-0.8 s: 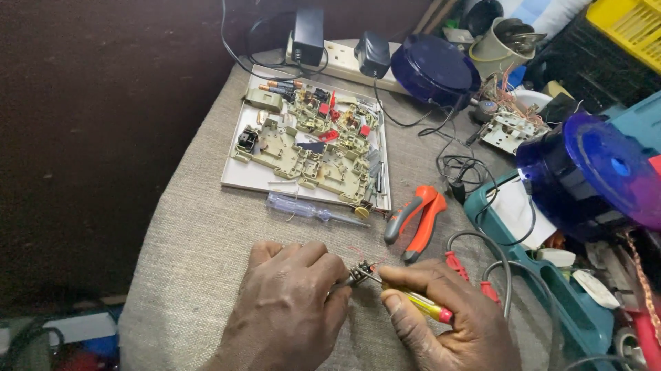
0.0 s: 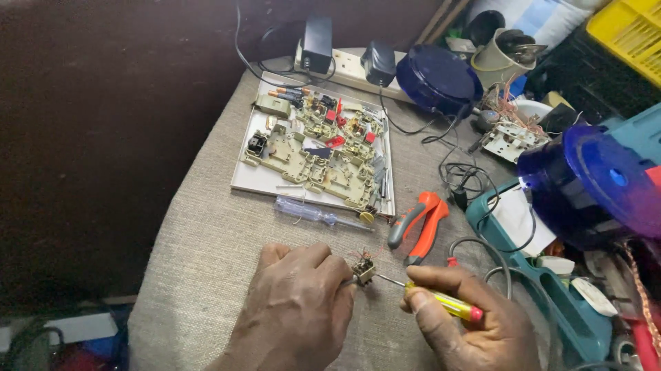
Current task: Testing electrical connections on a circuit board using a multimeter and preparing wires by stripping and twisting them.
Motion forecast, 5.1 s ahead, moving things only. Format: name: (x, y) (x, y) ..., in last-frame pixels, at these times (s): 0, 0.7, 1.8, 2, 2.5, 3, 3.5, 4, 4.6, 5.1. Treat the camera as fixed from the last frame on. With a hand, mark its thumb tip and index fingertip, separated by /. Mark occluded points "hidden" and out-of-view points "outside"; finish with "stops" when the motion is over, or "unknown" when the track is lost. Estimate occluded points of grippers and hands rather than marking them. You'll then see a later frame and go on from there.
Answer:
yellow screwdriver with red cap: (432, 296) (407, 289) (399, 305) (400, 306) (399, 306) (399, 309) (394, 307) (387, 306) (391, 300) (381, 292)
small rotary switch with red wires: (364, 270) (366, 257) (351, 270) (352, 270) (353, 270) (353, 269) (350, 268) (352, 267) (349, 264) (345, 255)
left hand: (353, 288)/(343, 293) (352, 278)/(347, 269) (350, 286)/(336, 279) (351, 287)/(337, 279) (353, 287)/(341, 277) (353, 284)/(338, 283) (350, 284)/(335, 282) (347, 285)/(338, 275) (349, 281)/(336, 276) (343, 273)/(328, 276)
right hand: (416, 298)/(409, 279) (409, 297)/(398, 275) (392, 309)/(382, 293) (392, 309)/(380, 293) (388, 306)/(375, 294) (386, 309)/(378, 290) (382, 302)/(369, 287) (376, 306)/(367, 279) (391, 292)/(371, 283) (379, 297)/(369, 274)

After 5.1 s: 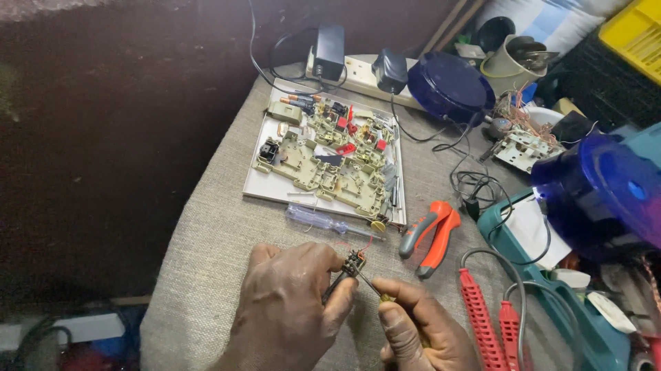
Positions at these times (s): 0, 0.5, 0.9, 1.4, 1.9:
yellow screwdriver with red cap: (388, 302) (405, 311) (415, 314) (419, 319) (410, 309)
small rotary switch with red wires: (353, 264) (358, 269) (361, 268) (366, 275) (362, 274)
left hand: (351, 282)/(335, 285) (354, 287)/(340, 285) (358, 285)/(348, 278) (361, 292)/(351, 283) (357, 291)/(349, 277)
right hand: (386, 307)/(376, 283) (395, 310)/(384, 287) (406, 310)/(394, 295) (405, 313)/(398, 297) (391, 306)/(381, 288)

